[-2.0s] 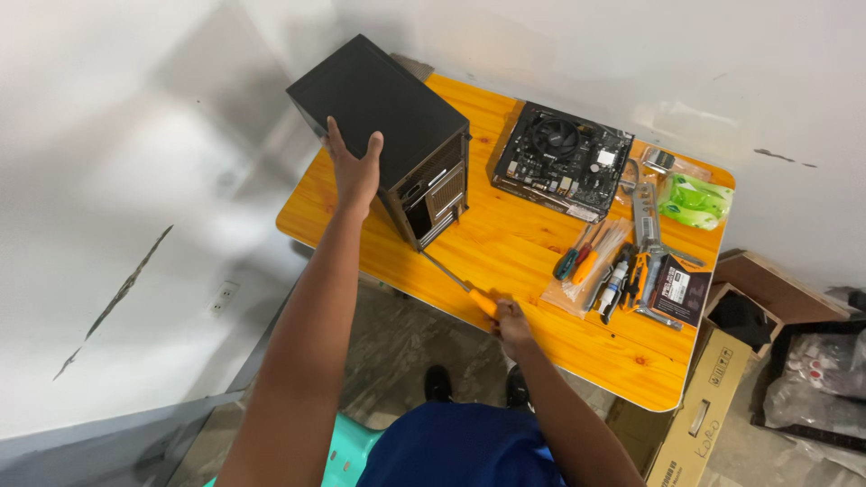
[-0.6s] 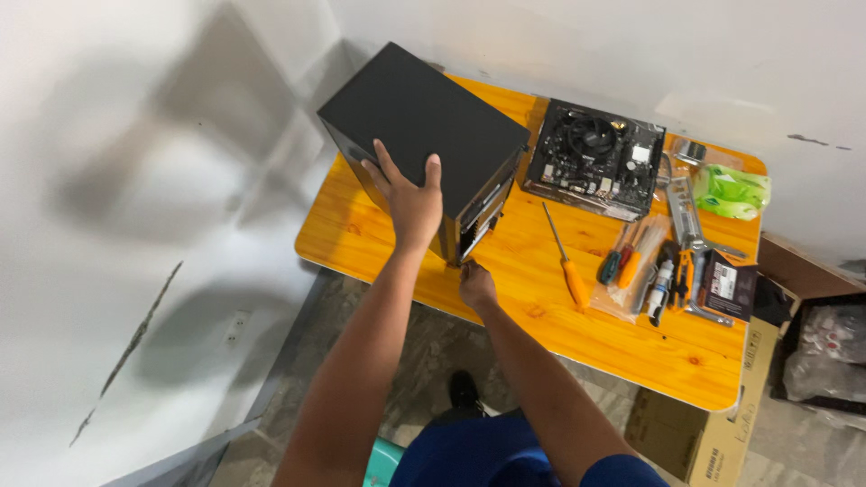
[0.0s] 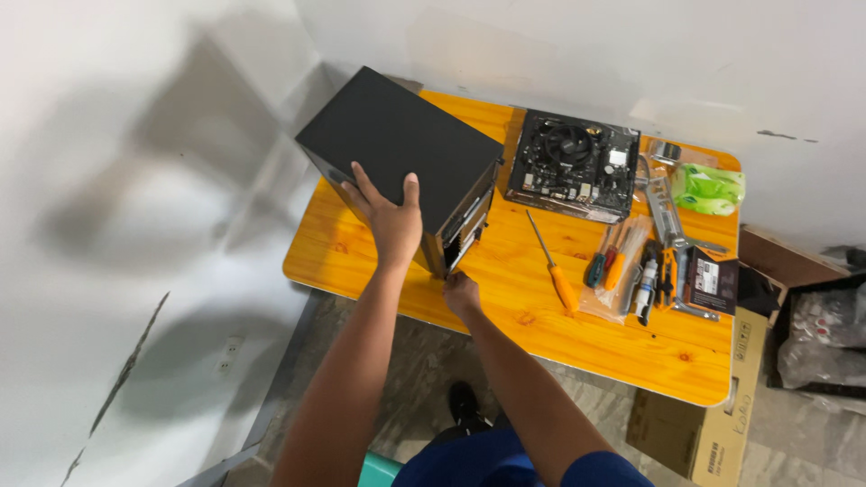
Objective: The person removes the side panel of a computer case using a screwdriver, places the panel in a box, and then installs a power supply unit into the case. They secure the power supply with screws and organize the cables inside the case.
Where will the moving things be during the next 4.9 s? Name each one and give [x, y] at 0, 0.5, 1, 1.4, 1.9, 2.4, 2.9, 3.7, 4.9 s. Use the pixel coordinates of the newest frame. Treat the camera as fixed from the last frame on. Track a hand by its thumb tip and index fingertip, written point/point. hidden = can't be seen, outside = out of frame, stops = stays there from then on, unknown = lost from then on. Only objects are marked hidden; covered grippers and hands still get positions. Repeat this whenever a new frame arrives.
black computer case: [403, 165] [434, 163] [453, 159] [411, 167] [376, 162] [359, 153] [364, 145] [374, 149] [370, 151]
long orange-handled screwdriver: [553, 268] [553, 268] [553, 268] [553, 268] [553, 268] [553, 268] [541, 278] [516, 299] [510, 285]
small black screw: [448, 276] [578, 298] [714, 322] [668, 331] [644, 333] stops
small black screw: [501, 161] hidden hidden hidden hidden [432, 195] [440, 189] stops
left hand: [414, 176]/[350, 161] [439, 176]/[378, 160] [451, 175]/[390, 159] [398, 179]/[347, 154] [353, 172]/[322, 133] [411, 131]/[399, 95] [428, 148]/[430, 124] [448, 201]/[455, 169] [449, 199]/[459, 161]
right hand: [441, 270]/[445, 271] [541, 276]/[544, 274] [717, 311]/[717, 309] [673, 325]/[668, 320] [499, 263]/[505, 264] [443, 207]/[448, 204] [473, 211]/[485, 211] [508, 328]/[516, 306] [495, 318]/[501, 300]

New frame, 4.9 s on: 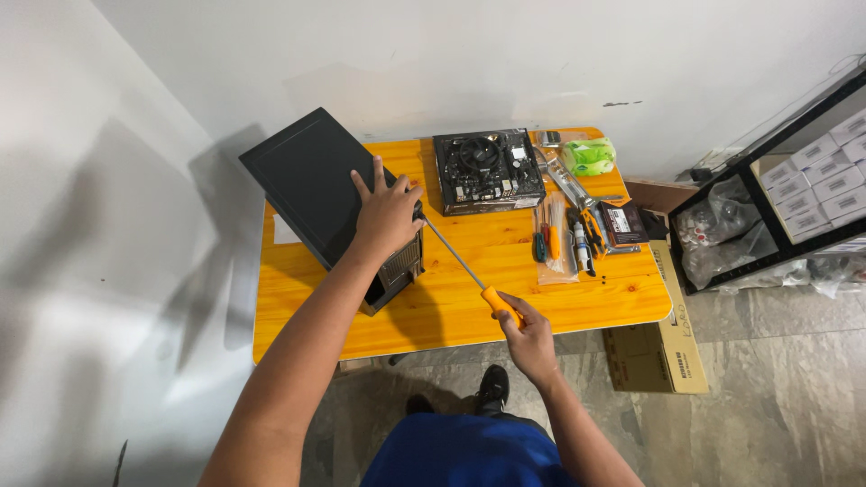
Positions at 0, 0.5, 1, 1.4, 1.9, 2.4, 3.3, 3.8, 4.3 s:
black computer case: [336, 207] [334, 206] [338, 208] [342, 207] [356, 209] [355, 207] [344, 208] [338, 210] [336, 203]
long orange-handled screwdriver: [484, 289] [483, 291] [483, 288] [466, 288] [462, 276] [465, 274] [478, 270] [485, 273] [484, 275]
left hand: [422, 225]/[419, 191] [421, 224]/[420, 190] [424, 223]/[422, 188] [423, 224]/[420, 191] [426, 220]/[417, 189] [427, 219]/[424, 206] stops
right hand: [502, 312]/[499, 295] [500, 315]/[495, 300] [514, 307]/[486, 302] [498, 304]/[481, 310] [502, 290]/[493, 292] [503, 290]/[504, 289] [504, 293]/[501, 280] [512, 304]/[511, 285] [498, 309]/[511, 287]

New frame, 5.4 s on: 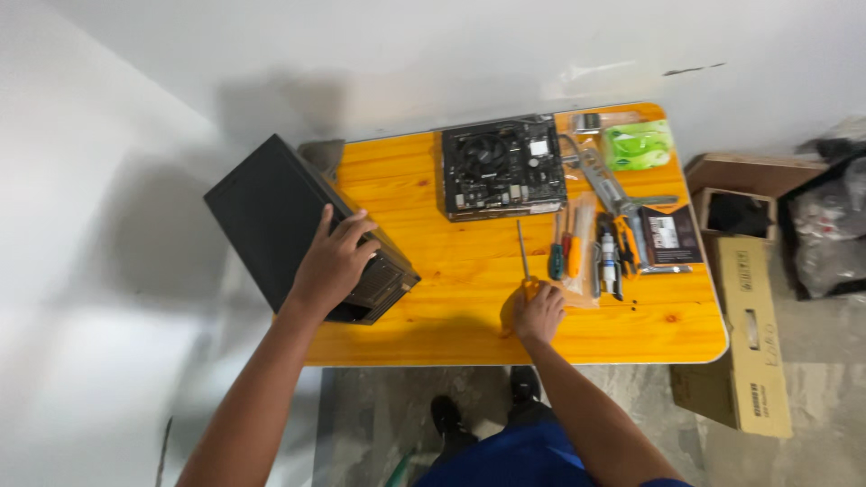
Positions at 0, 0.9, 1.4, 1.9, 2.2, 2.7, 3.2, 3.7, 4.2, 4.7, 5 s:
black computer case: [304, 233] [296, 235] [300, 235] [295, 237] [286, 239] stops
long orange-handled screwdriver: [526, 277] [526, 280] [526, 280] [526, 280] [512, 289] [446, 343] [440, 343] [441, 345] [438, 346] [425, 352] [423, 353]
small black screw: hidden [377, 251] [655, 307] [645, 306] stops
left hand: [367, 253]/[370, 246] [361, 260]/[365, 226] [370, 262]/[369, 231] [372, 258]/[351, 219] [362, 263]/[346, 228] [357, 263]/[344, 229] [358, 265]/[346, 229] stops
right hand: [518, 287]/[541, 279] [381, 265]/[388, 257] [659, 298]/[661, 292] [551, 300]/[552, 282] [504, 305]/[521, 286] [452, 355]/[457, 341] [451, 353]/[452, 339] [452, 352]/[454, 340] [460, 344]/[442, 347] [443, 353]/[423, 360] [447, 352]/[425, 361]

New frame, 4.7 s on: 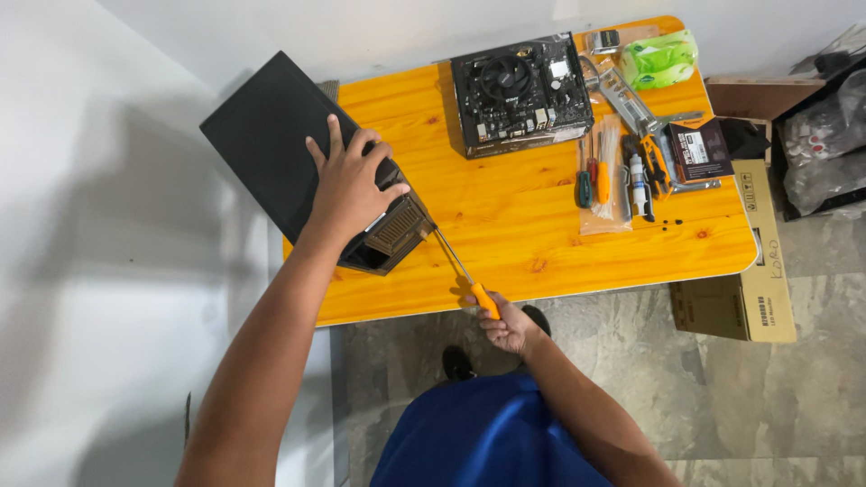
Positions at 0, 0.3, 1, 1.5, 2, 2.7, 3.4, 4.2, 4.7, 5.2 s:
long orange-handled screwdriver: [472, 283] [471, 283] [484, 276] [490, 263] [500, 222] stops
small black screw: [436, 229] [435, 230] [437, 233] [436, 228] [428, 226] [419, 223] stops
right hand: [483, 287]/[463, 296] [487, 285]/[464, 297] [490, 288]/[495, 271] [499, 273]/[496, 261] [477, 227]/[475, 220] [424, 228]/[438, 223] [434, 230]/[438, 225] [429, 228]/[437, 224] [427, 226]/[437, 227] [424, 221]/[438, 216]

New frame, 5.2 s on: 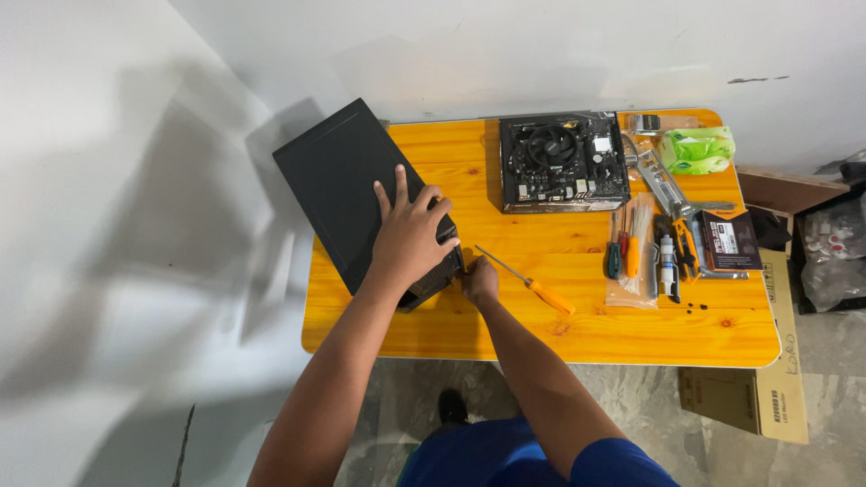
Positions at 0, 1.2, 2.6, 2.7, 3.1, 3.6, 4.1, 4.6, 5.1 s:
black computer case: [367, 203] [362, 201] [381, 196] [387, 194] [409, 181] [415, 174] [409, 173] [396, 174] [396, 174]
black vented side panel: hidden hidden hidden [442, 196] [467, 241] [478, 254] [514, 257] [544, 348] outside
small black screw: [463, 273] [460, 279] [702, 316] [702, 316] [702, 316] [702, 316] [702, 316] [702, 316] hidden
left hand: [455, 244]/[446, 208] [453, 244]/[444, 209] [391, 219]/[340, 197] [391, 216]/[316, 197] [401, 215]/[339, 190] [387, 210]/[324, 188] [373, 216]/[320, 187] [388, 352]/[350, 330] outside
right hand: [454, 269]/[469, 266] [450, 281]/[458, 271] [464, 175]/[461, 170] [420, 142]/[405, 145] [401, 129]/[391, 148] [485, 244]/[474, 192] [546, 244]/[547, 197] [573, 316]/[540, 286] outside/[354, 483]

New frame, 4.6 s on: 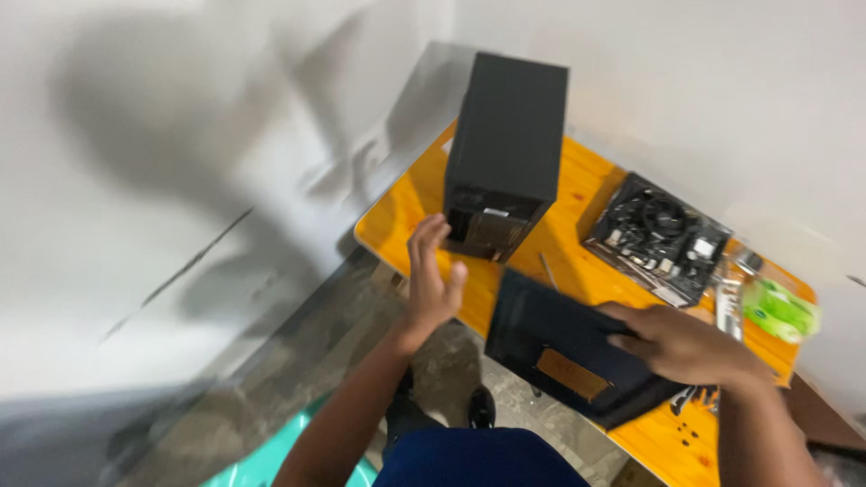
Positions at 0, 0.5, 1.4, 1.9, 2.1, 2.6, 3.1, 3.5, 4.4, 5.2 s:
black computer case: [505, 152] [505, 152] [505, 152] [505, 152] [505, 152] [503, 148] [485, 171] [491, 173] [508, 157] [488, 217]
black vented side panel: [575, 352] [367, 427] outside outside outside [307, 475] stops
plain black side panel: hidden hidden hidden hidden hidden [452, 201] [437, 186] [434, 215] [268, 368] [320, 484]
left hand: [466, 260]/[448, 225] [331, 424]/[319, 421] outside outside [270, 457]/[256, 461] [421, 171]/[425, 162] [453, 110]/[467, 107] [449, 127]/[455, 131] [246, 443]/[227, 436] outside
right hand: [617, 345]/[600, 307] [369, 361]/[352, 344] outside/[265, 484] [285, 456]/[268, 440] [306, 376]/[295, 355] [497, 119]/[502, 97] [470, 122]/[487, 88] [468, 123]/[485, 90] [469, 104]/[481, 72] [377, 334]/[380, 317]

